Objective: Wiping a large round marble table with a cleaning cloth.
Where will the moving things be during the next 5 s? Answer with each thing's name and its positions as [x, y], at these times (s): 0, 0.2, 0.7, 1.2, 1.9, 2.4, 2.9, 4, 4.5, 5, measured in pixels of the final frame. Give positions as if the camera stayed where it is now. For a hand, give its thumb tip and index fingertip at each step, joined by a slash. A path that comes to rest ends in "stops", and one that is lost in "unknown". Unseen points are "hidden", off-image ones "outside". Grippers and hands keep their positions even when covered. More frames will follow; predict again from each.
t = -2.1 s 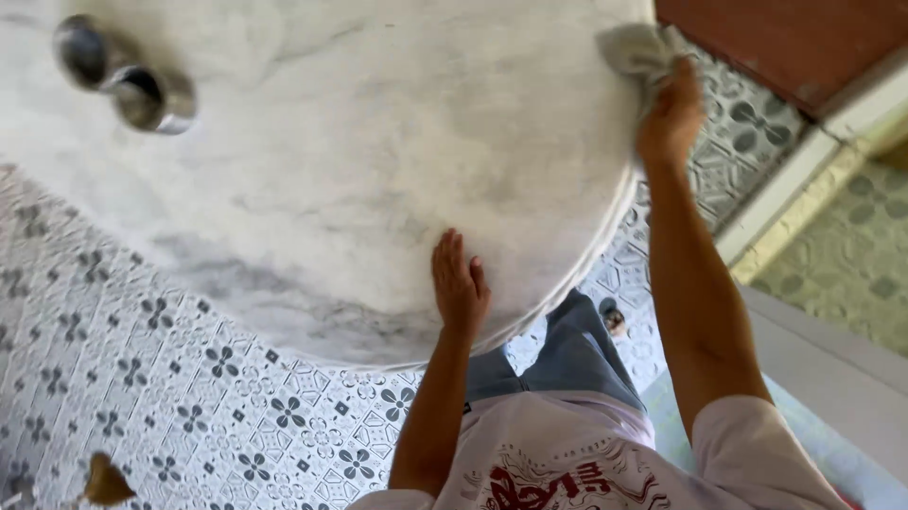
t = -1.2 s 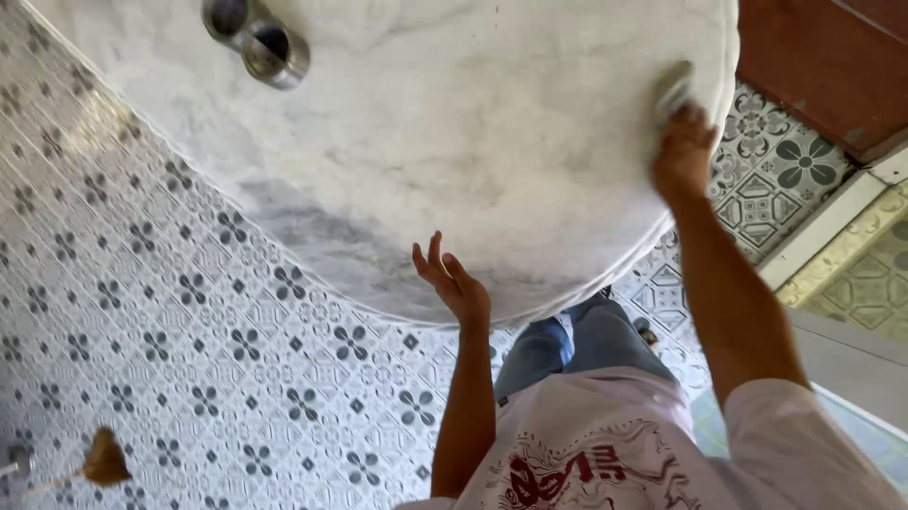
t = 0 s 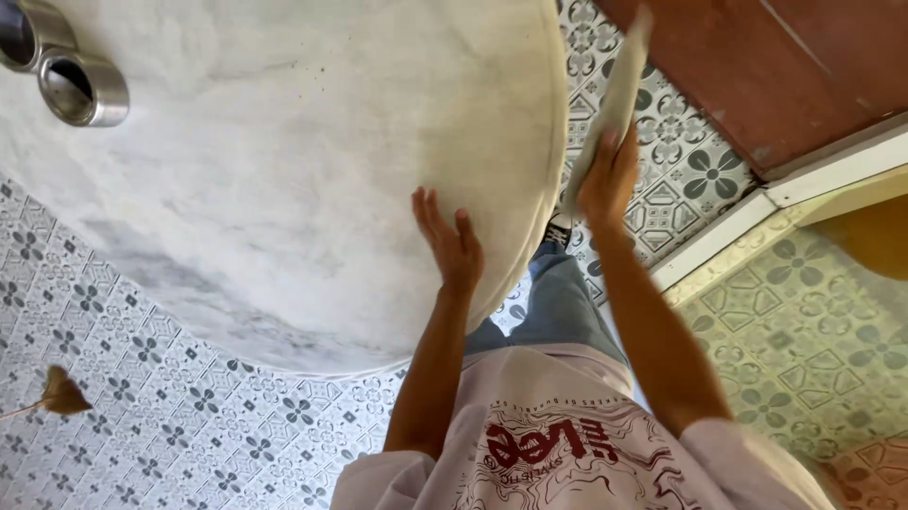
light grey cleaning cloth: [613, 108] [554, 206] outside [300, 253] [276, 12] [546, 37] [392, 138] outside outside outside
left hand: [464, 214]/[435, 192] [465, 208]/[437, 185] [475, 204]/[449, 182] [312, 307]/[299, 298] [347, 239]/[316, 242] [329, 231]/[307, 234] [338, 218]/[312, 222] [392, 72]/[353, 63] [432, 42]/[393, 32] [449, 80]/[431, 66]
right hand: [602, 141]/[608, 123] [524, 226]/[526, 223] [568, 11]/outside [337, 289]/[310, 260] [332, 71]/[306, 44] [553, 65]/[552, 44] [440, 174]/[413, 142] outside outside outside

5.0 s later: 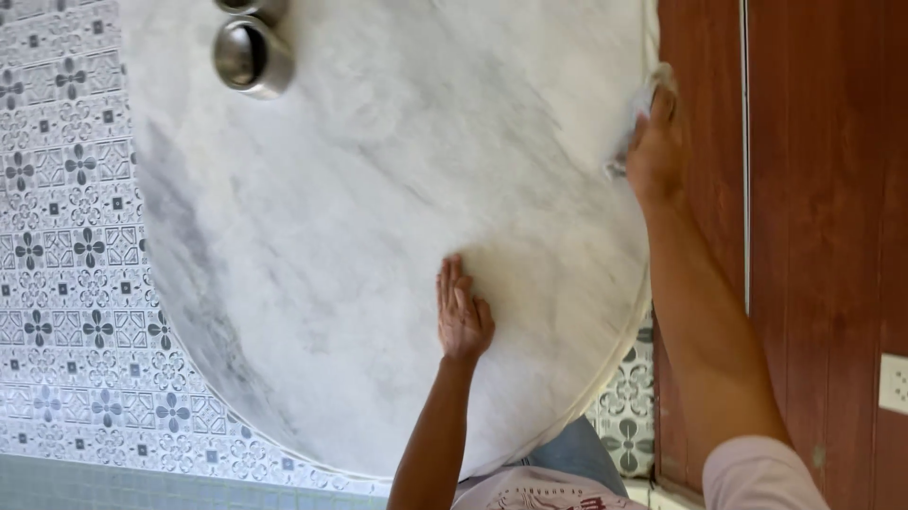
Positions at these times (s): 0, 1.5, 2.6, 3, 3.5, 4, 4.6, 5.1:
light grey cleaning cloth: [645, 111] [576, 111] [394, 405] [306, 422] [325, 329] outside [109, 251] outside
left hand: [474, 297]/[470, 279] [474, 191]/[443, 187] [372, 494]/[357, 462] outside outside outside outside outside
right hand: [631, 119]/[647, 94] [575, 167]/[576, 122] [428, 426]/[395, 417] [333, 445]/[310, 434] [303, 312]/[301, 306] outside [131, 263]/[133, 260] outside

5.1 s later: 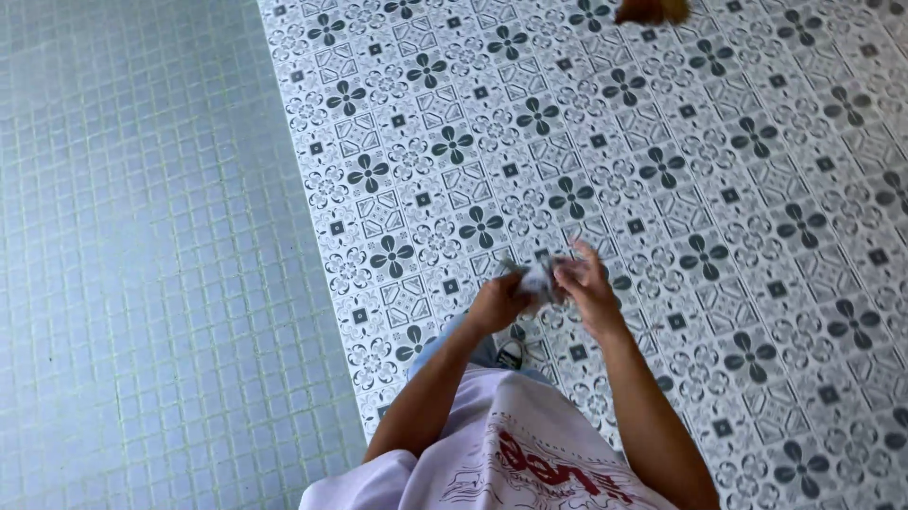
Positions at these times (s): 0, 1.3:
light grey cleaning cloth: [541, 280] outside
left hand: [535, 298]/[527, 292] outside
right hand: [552, 279]/[565, 250] outside

